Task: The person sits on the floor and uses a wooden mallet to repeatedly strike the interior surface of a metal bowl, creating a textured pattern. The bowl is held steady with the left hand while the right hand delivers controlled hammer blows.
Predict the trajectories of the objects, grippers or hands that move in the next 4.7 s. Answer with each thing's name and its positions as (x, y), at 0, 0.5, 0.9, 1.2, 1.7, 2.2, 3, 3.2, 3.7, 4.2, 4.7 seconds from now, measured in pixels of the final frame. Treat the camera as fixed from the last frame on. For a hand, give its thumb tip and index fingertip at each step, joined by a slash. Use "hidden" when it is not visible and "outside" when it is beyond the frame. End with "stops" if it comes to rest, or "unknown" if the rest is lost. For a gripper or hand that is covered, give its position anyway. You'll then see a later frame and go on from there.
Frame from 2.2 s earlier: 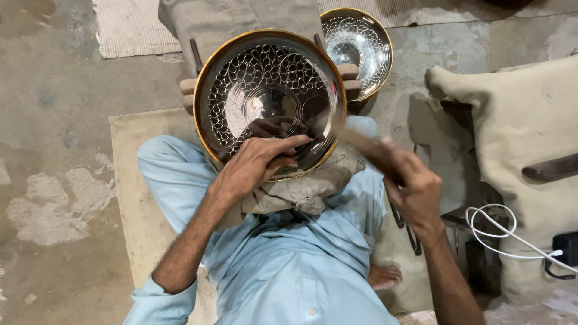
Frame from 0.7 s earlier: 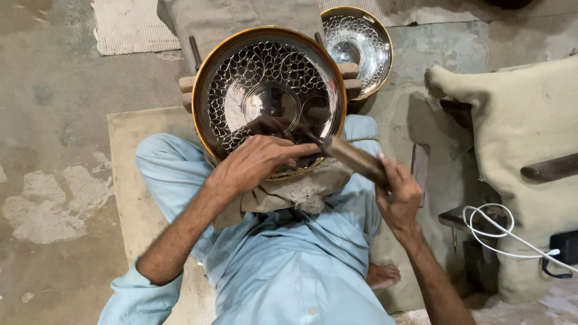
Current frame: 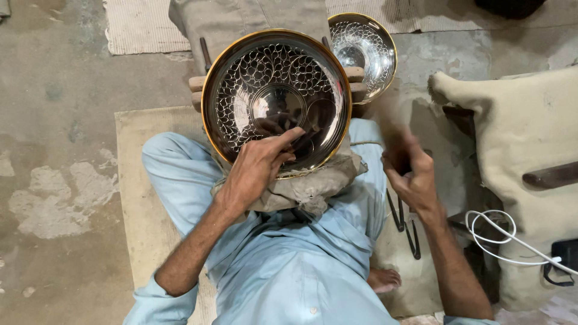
wooden stick mallet: (396, 149) (387, 120) (371, 113) (373, 117) (380, 135) (387, 149) (372, 150) (352, 135) (337, 92) (300, 72) (296, 81)
small dark metal chisel: (298, 142) (290, 132) (287, 134) (289, 134) (291, 138) (305, 154) (301, 147) (290, 141) (275, 133) (265, 131) (263, 131)
left hand: (291, 157)/(300, 127) (286, 154)/(288, 122) (287, 156)/(286, 123) (287, 156)/(287, 123) (287, 154)/(294, 122) (291, 160)/(317, 140) (285, 158)/(305, 133) (279, 156)/(291, 128) (274, 152)/(267, 122) (273, 150)/(259, 122) (271, 150)/(258, 123)
right hand: (383, 160)/(395, 126) (382, 146)/(388, 102) (388, 137)/(382, 99) (390, 141)/(385, 101) (376, 165)/(388, 137) (360, 181)/(375, 172) (364, 175)/(377, 164) (369, 164)/(376, 144) (351, 132)/(350, 86) (334, 111)/(321, 61) (339, 108)/(316, 61)

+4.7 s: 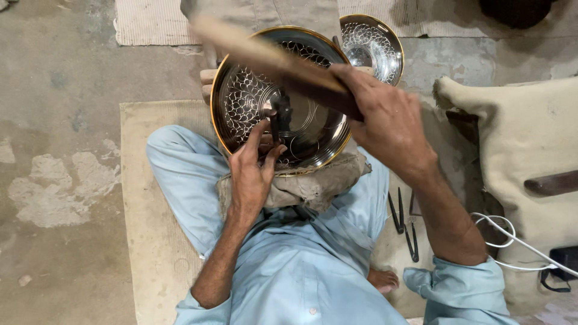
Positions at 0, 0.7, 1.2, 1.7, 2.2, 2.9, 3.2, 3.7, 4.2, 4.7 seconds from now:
wooden stick mallet: (312, 79) (310, 88) (323, 109) (329, 111) (341, 88) (362, 95) (354, 120) (360, 105) (329, 99) (342, 109)
small dark metal chisel: (273, 128) (267, 135) (269, 139) (280, 134) (285, 131) (300, 132) (301, 132) (254, 128) (264, 134) (259, 135)
left hand: (280, 148)/(269, 120) (278, 148)/(259, 122) (281, 146)/(263, 123) (283, 146)/(275, 118) (285, 149)/(282, 119) (291, 151)/(295, 119) (292, 151)/(297, 121) (264, 145)/(245, 116) (266, 151)/(255, 118) (264, 150)/(251, 122)
right hand: (352, 109)/(334, 61) (348, 116)/(333, 68) (352, 104)/(312, 82) (364, 114)/(339, 90) (374, 124)/(368, 88) (376, 140)/(380, 109) (383, 149)/(375, 119) (385, 137)/(390, 106) (362, 118)/(344, 81) (358, 108)/(323, 87)

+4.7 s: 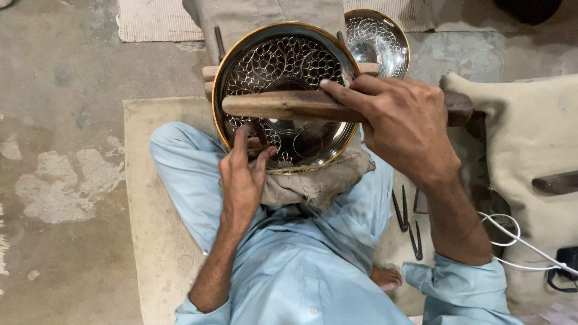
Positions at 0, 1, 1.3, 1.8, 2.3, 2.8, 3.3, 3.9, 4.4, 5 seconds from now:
wooden stick mallet: (343, 107) (327, 80) (347, 95) (373, 137) (388, 179) (367, 187) (359, 207) (383, 209) (374, 219) (350, 206)
small dark metal chisel: (260, 134) (268, 131) (279, 129) (302, 134) (315, 145) (314, 152) (314, 164) (319, 165) (321, 169) (316, 163)
left hand: (266, 148)/(252, 120) (274, 149)/(262, 119) (278, 149)/(274, 121) (289, 153)/(298, 123) (298, 163)/(317, 133) (292, 165)/(323, 141) (294, 164)/(327, 150) (295, 164)/(326, 153) (290, 162)/(327, 158) (293, 164)/(321, 154)
right hand: (360, 105)/(324, 84) (365, 108)/(343, 70) (372, 129)/(364, 82) (386, 175)/(388, 129) (379, 203)/(397, 171) (369, 216)/(378, 192) (352, 232)/(366, 212) (349, 227)/(370, 218) (347, 228)/(367, 221) (341, 235)/(351, 219)

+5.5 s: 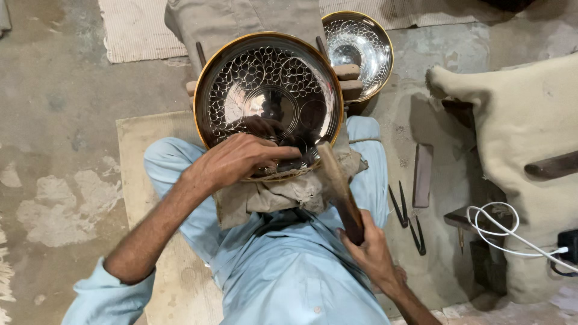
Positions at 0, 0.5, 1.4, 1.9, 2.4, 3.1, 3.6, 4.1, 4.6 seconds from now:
wooden stick mallet: (345, 200) (366, 177) (357, 199) (353, 207) (360, 204) (358, 179) (347, 173) (325, 113) (340, 107)
small dark metal chisel: (294, 162) (289, 143) (295, 156) (302, 165) (299, 163) (291, 149) (273, 141) (245, 135) (247, 137)
left hand: (272, 164)/(300, 150) (278, 160)/(293, 129) (272, 165)/(302, 141) (273, 161)/(308, 153) (269, 161)/(302, 151) (258, 159)/(290, 135) (262, 156)/(273, 125) (259, 149)/(239, 120) (258, 148)/(239, 121)
right hand: (338, 235)/(348, 218) (356, 212)/(370, 184) (348, 226)/(362, 201) (342, 226)/(357, 209) (343, 222)/(356, 210) (350, 210)/(365, 185) (355, 203)/(362, 173) (364, 132)/(347, 99) (342, 106)/(310, 88)

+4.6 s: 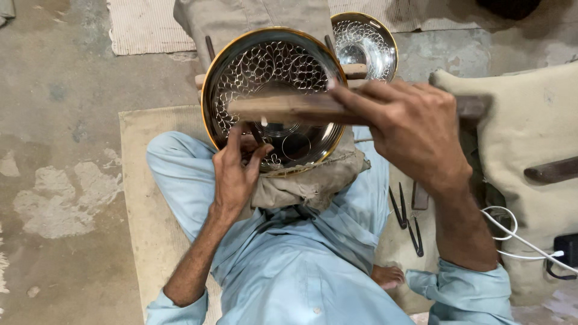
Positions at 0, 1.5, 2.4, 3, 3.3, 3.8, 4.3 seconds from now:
wooden stick mallet: (354, 108) (394, 161) (359, 184) (387, 169) (401, 144) (351, 113) (318, 86)
small dark metal chisel: (256, 135) (302, 146) (305, 159) (304, 147) (288, 137) (257, 130) (257, 130)
left hand: (267, 146)/(250, 119) (283, 159)/(307, 132) (283, 153)/(317, 148) (275, 157)/(305, 134) (279, 153)/(293, 123) (269, 143)/(255, 115) (270, 143)/(247, 114)
right hand: (355, 107)/(326, 88) (377, 180)/(390, 165) (368, 200)/(375, 185) (374, 181)/(389, 166) (374, 169)/(389, 152) (378, 141)/(374, 103) (351, 91)/(336, 54)

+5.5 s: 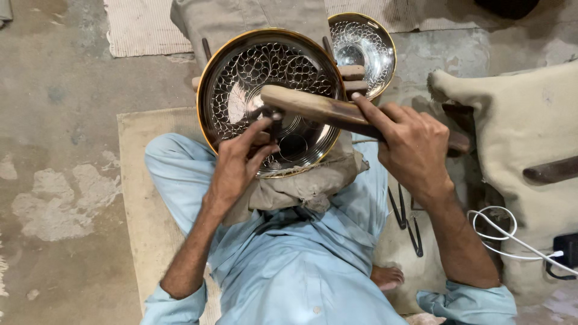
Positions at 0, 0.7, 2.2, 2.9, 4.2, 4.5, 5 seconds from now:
wooden stick mallet: (361, 118) (331, 103) (368, 166) (385, 198) (356, 124) (334, 129) (343, 109)
small dark metal chisel: (275, 128) (264, 128) (302, 139) (311, 159) (287, 131) (285, 129) (266, 124)
left hand: (274, 144)/(276, 120) (274, 141)/(253, 110) (287, 153)/(307, 128) (287, 148)/(322, 145) (277, 146)/(284, 116) (278, 147)/(283, 116) (271, 138)/(261, 108)
right hand: (382, 127)/(356, 96) (362, 100)/(335, 75) (376, 195)/(381, 169) (352, 211)/(369, 202) (362, 168)/(371, 125) (360, 160)/(350, 122) (363, 150)/(368, 109)

